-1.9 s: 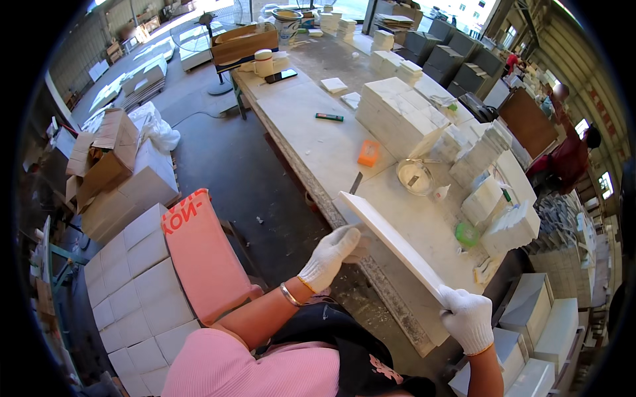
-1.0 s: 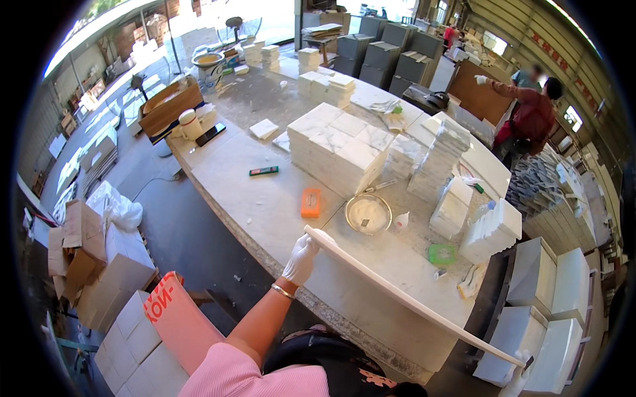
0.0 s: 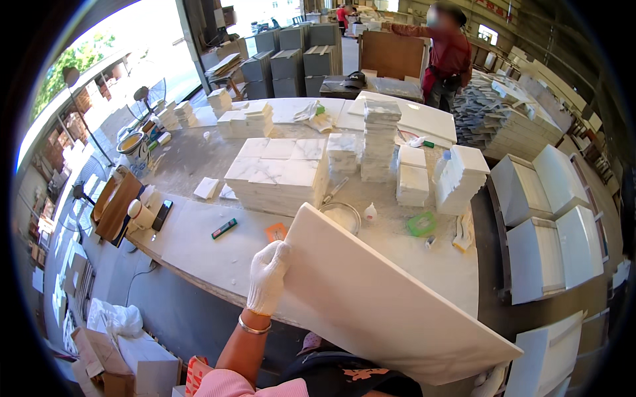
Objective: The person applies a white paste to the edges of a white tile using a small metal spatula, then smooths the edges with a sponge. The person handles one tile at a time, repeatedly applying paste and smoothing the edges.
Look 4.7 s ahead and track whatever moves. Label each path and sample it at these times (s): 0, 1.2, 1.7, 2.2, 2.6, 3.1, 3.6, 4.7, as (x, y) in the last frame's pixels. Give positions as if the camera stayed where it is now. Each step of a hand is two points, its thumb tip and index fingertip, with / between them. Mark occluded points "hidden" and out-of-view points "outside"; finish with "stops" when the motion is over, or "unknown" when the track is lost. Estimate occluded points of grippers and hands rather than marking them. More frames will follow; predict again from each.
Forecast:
large white tile: (373, 308) (316, 281) (315, 275) (304, 272) (306, 273) (302, 272) (261, 267) (275, 269)
small metal spatula blade: hidden hidden hidden (369, 294) (370, 293) (380, 301) (331, 307) (348, 302)
left hand: (283, 243)/(292, 260) (295, 209)/(278, 219) (302, 209)/(285, 220) (299, 211)/(285, 216) (223, 243)/(222, 234) (235, 255)/(250, 253) (197, 237)/(210, 237) (216, 259)/(228, 253)
right hand: (508, 358)/(503, 355) (386, 364)/(371, 361) (416, 381)/(411, 381) (353, 299)/(369, 282) (358, 298)/(372, 293) (369, 301)/(372, 298) (317, 307)/(322, 304) (334, 304)/(340, 296)

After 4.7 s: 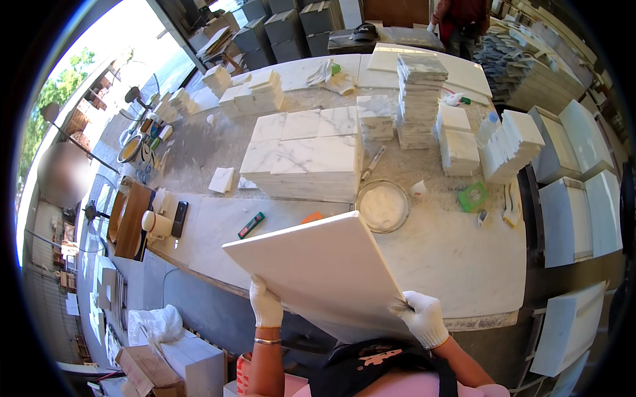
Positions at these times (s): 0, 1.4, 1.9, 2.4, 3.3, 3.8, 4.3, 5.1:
large white tile: (320, 278) (332, 271) (333, 271) (332, 271) (325, 275) stops
small metal spatula blade: (405, 305) (402, 205) (397, 205) (392, 207) (390, 208) (385, 212) (386, 213) (383, 207)
left hand: (251, 275)/(262, 261) (288, 241)/(283, 233) (285, 245)/(282, 236) (285, 245)/(283, 237) (296, 234)/(290, 232) (299, 234)/(291, 231) unknown
right hand: (390, 310)/(396, 299) (407, 211)/(408, 210) (401, 205)/(403, 202) (399, 206)/(398, 204) (409, 204)/(401, 193) (405, 209)/(398, 198) (406, 215)/(400, 201) (408, 208)/(401, 196)

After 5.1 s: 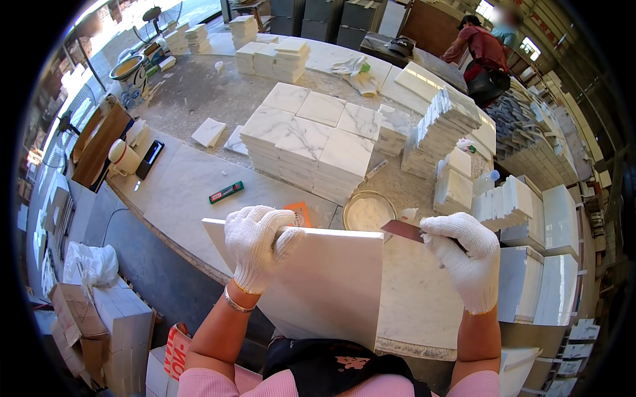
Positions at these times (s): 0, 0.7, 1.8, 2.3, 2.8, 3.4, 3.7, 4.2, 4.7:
small metal spatula blade: (403, 230) (371, 230) (376, 228) (387, 219) (411, 229) (402, 237) stops
left hand: (303, 228)/(289, 220) (303, 227)/(289, 220) (287, 233)/(275, 222) (295, 235)/(279, 221) (301, 228)/(287, 221) stops
right hand: (427, 239)/(426, 226) (394, 215)/(386, 214) (386, 229)/(385, 226) (406, 223)/(400, 219) (437, 230)/(427, 219) (427, 241)/(419, 228) (426, 240)/(420, 228) (427, 240)/(422, 226) (427, 243)/(423, 232)

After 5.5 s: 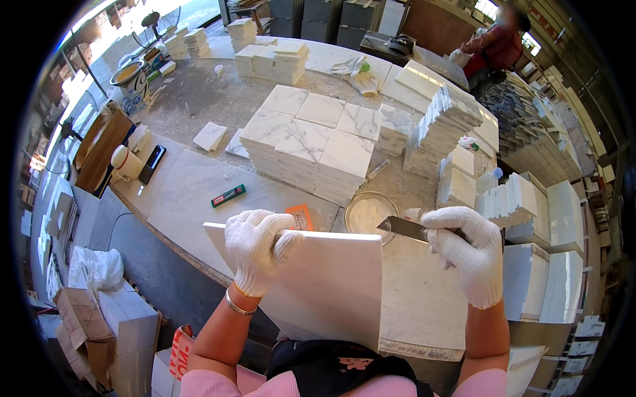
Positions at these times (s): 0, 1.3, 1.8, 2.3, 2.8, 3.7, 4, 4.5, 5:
small metal spatula blade: (405, 228) (363, 230) (360, 227) (383, 226) (389, 234) stops
small white squeeze bottle: (411, 213) (411, 213) (411, 213) (411, 213) (411, 213) (433, 230) (433, 240) stops
right hand: (433, 235)/(426, 222) (393, 215)/(380, 211) (385, 214)/(375, 212) (384, 227)/(387, 225) (415, 223)/(426, 212) (432, 250)/(434, 217) (429, 259)/(431, 228) stops

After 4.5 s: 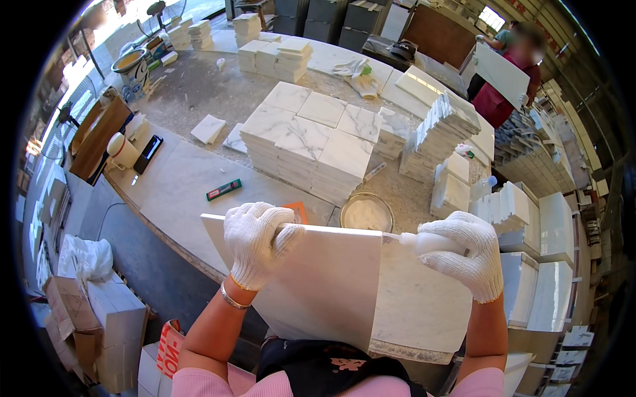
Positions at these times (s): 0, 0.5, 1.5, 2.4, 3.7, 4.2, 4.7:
small white squeeze bottle: (427, 242) (427, 243) (427, 241) (427, 239) (433, 208) (410, 220) (415, 218)
left hand: (302, 224)/(288, 221) (302, 225)/(288, 221) (304, 225)/(289, 220) (302, 224)/(289, 220) (298, 225)/(282, 219) (289, 228)/(276, 219) (285, 229)/(274, 220)
right hand: (421, 261)/(425, 231) (421, 262)/(424, 231) (422, 259)/(426, 229) (422, 257)/(426, 227) (431, 212)/(431, 204) (406, 225)/(412, 219) (398, 238)/(401, 232)

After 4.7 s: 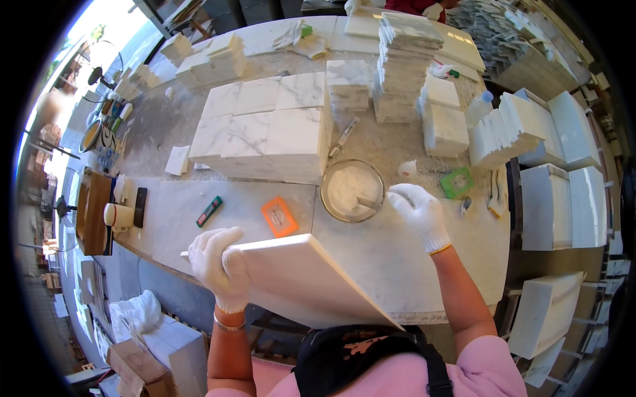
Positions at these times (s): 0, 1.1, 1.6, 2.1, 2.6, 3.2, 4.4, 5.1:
large white tile: (296, 281) (295, 281) (290, 286) (287, 288) (286, 288) stops
small metal spatula blade: (368, 203) (365, 195) (362, 191) (345, 230) (337, 236) (333, 240) (274, 256) (273, 257)
left hand: (235, 250)/(236, 237) (235, 249)/(238, 235) (245, 243)/(241, 234) (249, 238)/(244, 233) stops
right hand: (393, 198)/(395, 190) (379, 197)/(377, 192) (396, 189)/(389, 181) (409, 211)/(396, 196) (406, 222)/(396, 200) (408, 229)/(397, 206) (337, 196)/(322, 197) (335, 202)/(323, 205)

